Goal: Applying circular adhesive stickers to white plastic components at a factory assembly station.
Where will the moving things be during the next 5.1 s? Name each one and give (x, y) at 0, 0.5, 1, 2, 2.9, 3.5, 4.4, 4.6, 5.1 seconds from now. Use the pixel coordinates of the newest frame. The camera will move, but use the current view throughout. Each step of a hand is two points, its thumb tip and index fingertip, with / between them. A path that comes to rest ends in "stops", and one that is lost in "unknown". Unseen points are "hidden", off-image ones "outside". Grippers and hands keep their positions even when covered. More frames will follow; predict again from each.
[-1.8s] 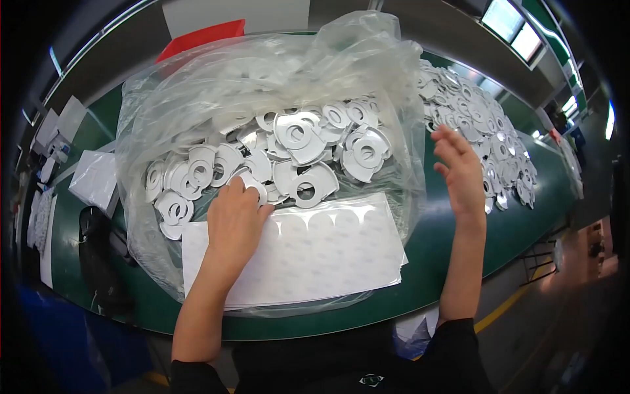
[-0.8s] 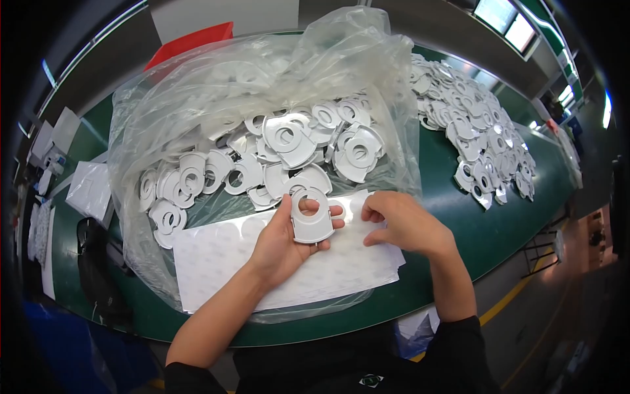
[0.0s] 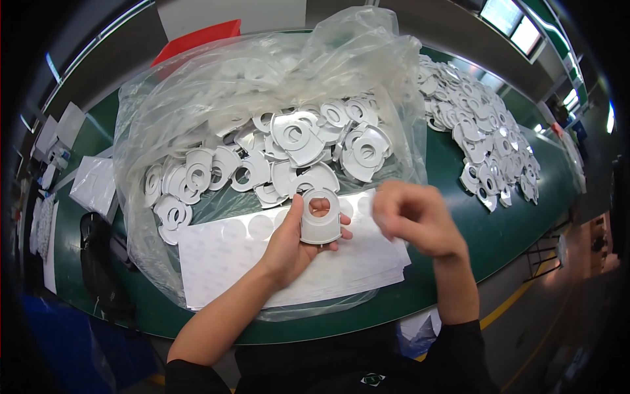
white plastic component: (298, 137) (298, 137) (298, 137) (298, 137) (298, 137) (298, 137) (300, 136) (300, 133) (323, 209)
translucent ring sticker: (365, 205) (319, 208) (319, 208) (318, 209) (329, 217) (327, 218) hidden hidden hidden
left hand: (291, 193)/(333, 207) (291, 192)/(337, 210) (291, 193)/(338, 208) (321, 215)/(332, 214) (285, 196)/(341, 220) (289, 190)/(338, 227) (315, 156)/(294, 145) (311, 153)/(295, 132) (298, 195)/(333, 196)
right hand: (381, 227)/(386, 225) (337, 205)/(337, 209) (335, 207)/(336, 209) (340, 203)/(335, 195) (325, 224)/(354, 210) (343, 208)/(346, 209) (390, 260)/(388, 242) (382, 258)/(383, 241) (385, 256)/(387, 244)

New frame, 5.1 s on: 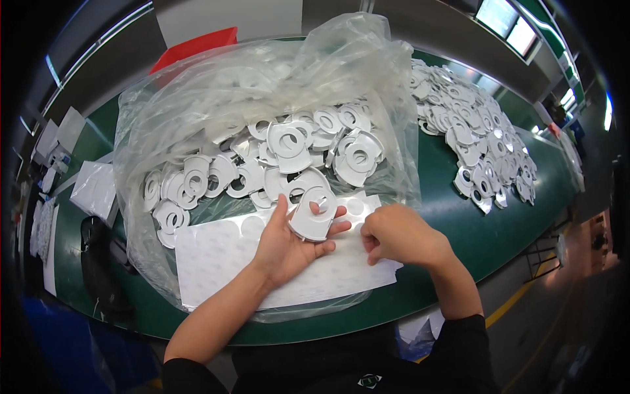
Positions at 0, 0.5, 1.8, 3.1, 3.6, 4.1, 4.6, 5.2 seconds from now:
white plastic component: (314, 213) (317, 217) (316, 219) (322, 226) (326, 230) (323, 230) (355, 193) hidden
translucent ring sticker: hidden (393, 207) (315, 210) (322, 215) (329, 219) (326, 221) (362, 181) hidden
left hand: (290, 200)/(324, 200) (288, 197)/(330, 203) (289, 202)/(331, 206) (296, 207)/(337, 213) (302, 210)/(341, 216) (298, 205)/(335, 223) (301, 206)/(335, 205) (295, 216)/(290, 205)
right hand: (377, 259)/(378, 247) (423, 234)/(425, 227) (331, 210)/(333, 212) (336, 205)/(333, 201) (325, 214)/(344, 211) (340, 219)/(344, 208) (393, 166)/(386, 169) (350, 254)/(348, 235)

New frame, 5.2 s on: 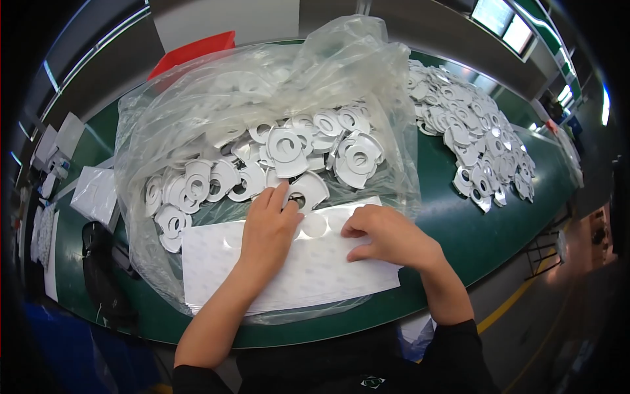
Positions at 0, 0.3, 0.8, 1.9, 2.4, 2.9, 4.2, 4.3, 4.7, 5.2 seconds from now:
white plastic component: (308, 191) (296, 191) (288, 223) (309, 222) (310, 222) (309, 222) (321, 235) (324, 236) (320, 234) (318, 235)
translucent ring sticker: hidden hidden hidden (310, 213) (310, 213) (308, 212) (323, 225) (326, 227) (322, 224) (320, 226)
left hand: (297, 219)/(292, 208) (304, 224)/(287, 207) (277, 197)/(285, 210) (283, 199)/(320, 214) (282, 201)/(322, 213) (302, 206)/(321, 216) (288, 206)/(343, 225) (288, 207)/(344, 229) (281, 198)/(333, 227) (284, 195)/(335, 231)
right hand: (352, 256)/(350, 237) (352, 256)/(353, 236) (347, 255)/(344, 241) (328, 214)/(334, 209) (327, 215)/(333, 210) (325, 220)/(336, 216) (327, 214)/(340, 222) (325, 217)/(347, 220) (332, 231)/(352, 216) (337, 216)/(346, 215)

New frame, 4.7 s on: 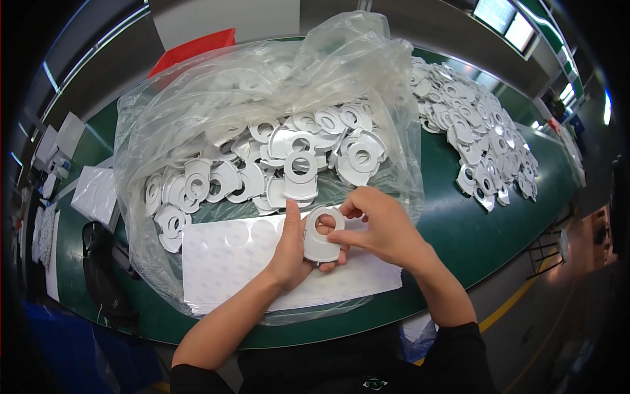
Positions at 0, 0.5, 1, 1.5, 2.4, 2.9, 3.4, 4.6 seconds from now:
white plastic component: (300, 175) (300, 175) (300, 175) (275, 183) (309, 219) (313, 224) (316, 229) (312, 231)
translucent ring sticker: hidden hidden hidden hidden hidden (362, 174) (365, 179) (345, 190)
left hand: (283, 197)/(336, 226) (286, 194)/(338, 231) (306, 205)/(305, 175) (295, 203)/(287, 177) (277, 195)/(324, 193) (278, 198)/(333, 201) (275, 201)/(340, 211) (282, 200)/(336, 226)
right hand: (335, 231)/(355, 215) (339, 215)/(349, 214) (476, 137)/(465, 126) (358, 275)/(357, 261) (402, 283)/(406, 271) (377, 176)/(372, 184) (381, 179)/(373, 186) (361, 190)/(357, 198)

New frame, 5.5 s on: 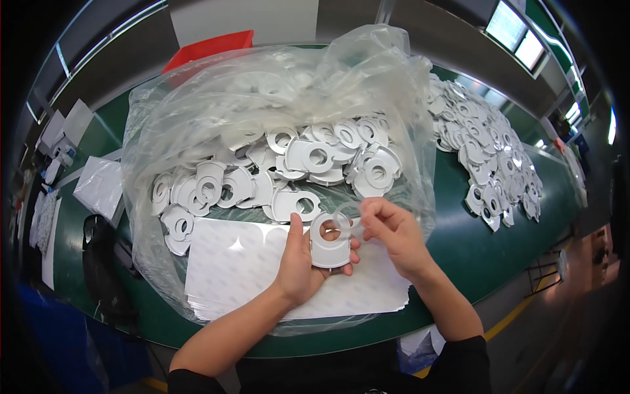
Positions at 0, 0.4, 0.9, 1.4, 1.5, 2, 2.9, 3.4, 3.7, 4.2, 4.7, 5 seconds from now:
white plastic component: (330, 241) (329, 241) (329, 241) (328, 240) (328, 240) (327, 242) (341, 253) (339, 250) (339, 251) (491, 129) hidden hidden
translucent ring sticker: (332, 229) (329, 230) (329, 230) (329, 231) (328, 231) (327, 231) (345, 242) (342, 240) (342, 242) hidden hidden hidden
left hand: (291, 212)/(348, 224) (290, 212)/(347, 226) (289, 212)/(346, 226) (289, 212)/(345, 228) (292, 212)/(344, 229) (334, 235)/(341, 236) (312, 223)/(362, 243) (299, 213)/(359, 240) (303, 212)/(357, 247) (348, 255)/(356, 220) (240, 279)/(229, 227) (240, 326)/(232, 255)
right hand: (365, 217)/(362, 221) (346, 232)/(345, 233) (345, 234)/(345, 234) (344, 235)/(345, 234) (344, 235)/(345, 235) (347, 236)/(353, 225) (342, 235)/(362, 233) (353, 248)/(365, 232) (356, 231)/(364, 233) (495, 163)/(478, 160) (395, 302)/(405, 247) (397, 304)/(401, 252)

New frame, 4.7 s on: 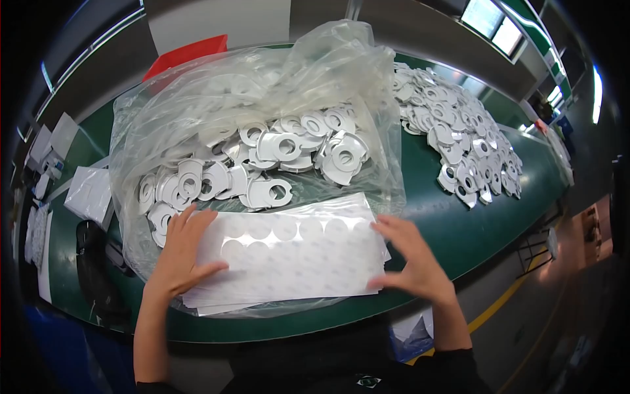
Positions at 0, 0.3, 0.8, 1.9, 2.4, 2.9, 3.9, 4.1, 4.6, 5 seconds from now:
white plastic component: hidden hidden hidden (267, 184) (295, 199) (300, 209) stops
translucent ring sticker: hidden hidden hidden hidden hidden (310, 192) (299, 201) stops
left hand: (224, 264)/(212, 216) (227, 311)/(216, 241) (248, 258)/(240, 211) (247, 174)/(270, 169) (266, 185)/(298, 184) (271, 185)/(316, 193) (272, 187)/(315, 204) (272, 187)/(316, 202) (299, 205)/(313, 205) (297, 208)/(308, 203)
right hand: (375, 279)/(379, 224) (378, 283)/(377, 230) (356, 211)/(356, 200) (336, 221)/(340, 203) (338, 223)/(341, 216) (328, 193)/(328, 195) (314, 201)/(316, 203) (313, 202)/(316, 205) (312, 203)/(313, 205) (313, 200)/(312, 197)

